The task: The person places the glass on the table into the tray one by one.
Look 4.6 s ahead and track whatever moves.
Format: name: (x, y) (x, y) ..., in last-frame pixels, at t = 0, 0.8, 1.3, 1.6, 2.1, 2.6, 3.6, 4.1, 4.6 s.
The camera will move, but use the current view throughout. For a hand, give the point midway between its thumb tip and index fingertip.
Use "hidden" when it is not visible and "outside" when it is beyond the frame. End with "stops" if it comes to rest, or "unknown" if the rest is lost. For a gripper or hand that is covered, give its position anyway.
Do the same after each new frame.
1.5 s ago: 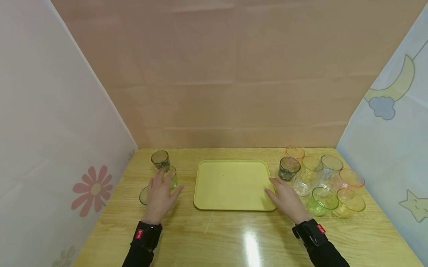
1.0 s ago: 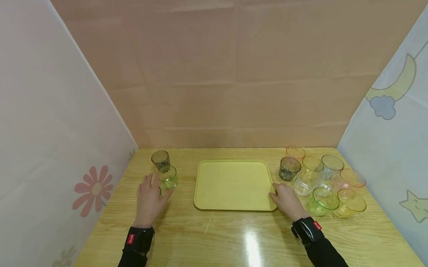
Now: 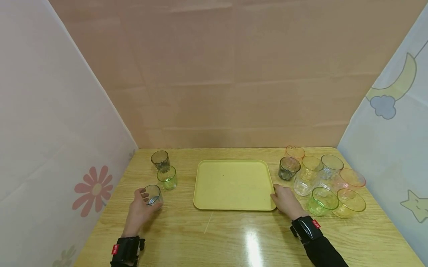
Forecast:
light blue glass: (152, 197) (160, 192) (178, 183) (185, 178) (195, 169) (201, 162) (204, 161) stops
left hand: (152, 198) (165, 192) (183, 184) (190, 179) (200, 170) (204, 162) stops

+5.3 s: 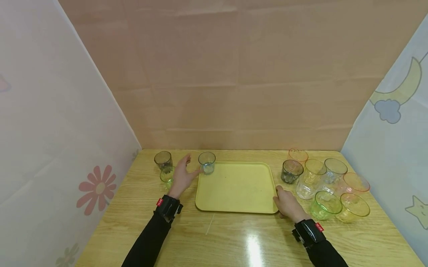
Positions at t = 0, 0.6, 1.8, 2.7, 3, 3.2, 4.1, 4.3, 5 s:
green glass: (168, 179) (168, 179) (171, 178) (175, 177) (179, 175) (182, 175) (197, 175) (202, 177) (205, 178)
left hand: (197, 163) (177, 167) (171, 176) (178, 176) (182, 174) (185, 173) (202, 175) (205, 176) (209, 177)

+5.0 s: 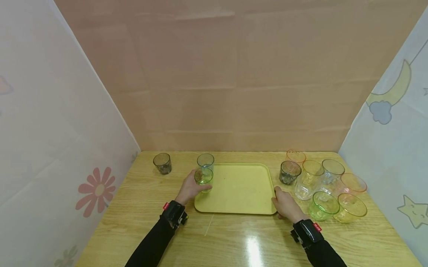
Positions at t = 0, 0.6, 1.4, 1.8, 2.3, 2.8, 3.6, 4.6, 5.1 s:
dark gray glass: (163, 163) (163, 163) (163, 163) (163, 163) (163, 163) (162, 163) (162, 162) (173, 166) (176, 169)
left hand: (207, 178) (207, 179) (200, 172) (183, 167) (165, 171) (161, 166) (162, 162) (175, 166) (180, 169)

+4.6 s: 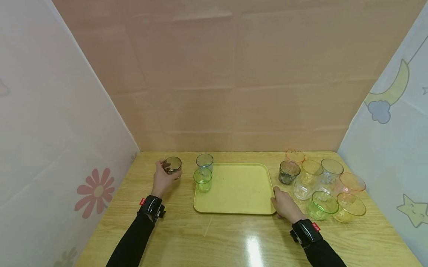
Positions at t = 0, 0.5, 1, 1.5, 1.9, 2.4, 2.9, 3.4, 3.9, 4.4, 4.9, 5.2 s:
dark gray glass: (173, 167) (176, 170) (176, 173) (179, 178) (184, 183) (193, 190) (199, 196) stops
left hand: (174, 167) (179, 170) (180, 173) (183, 178) (190, 185) (198, 194) (203, 198) (204, 200) (198, 190) (193, 190) (197, 192) (196, 192)

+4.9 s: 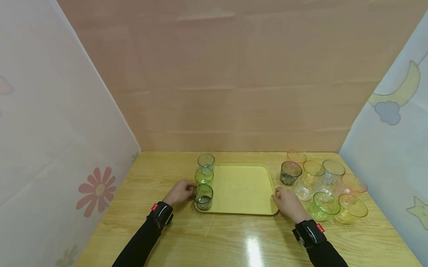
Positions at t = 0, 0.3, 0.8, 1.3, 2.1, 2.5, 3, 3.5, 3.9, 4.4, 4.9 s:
green glass: (324, 206) (324, 206) (324, 206) (324, 206) (321, 205) (318, 205) (315, 204) (310, 197) (299, 187) (270, 178) (258, 172)
right hand: (278, 196) (278, 193) (291, 187) (320, 191) (324, 200) (322, 202) (321, 201) (314, 193) (304, 182) (274, 175) (260, 168)

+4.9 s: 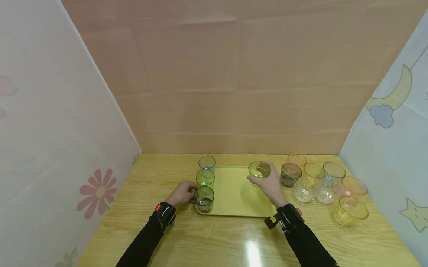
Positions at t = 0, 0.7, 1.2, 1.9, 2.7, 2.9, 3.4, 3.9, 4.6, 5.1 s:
green glass: (259, 174) (243, 166) (233, 164) (225, 165) stops
right hand: (261, 170) (242, 163) (234, 161) (226, 163) (227, 165) (230, 165) (240, 167) (245, 166) (271, 168) (299, 172)

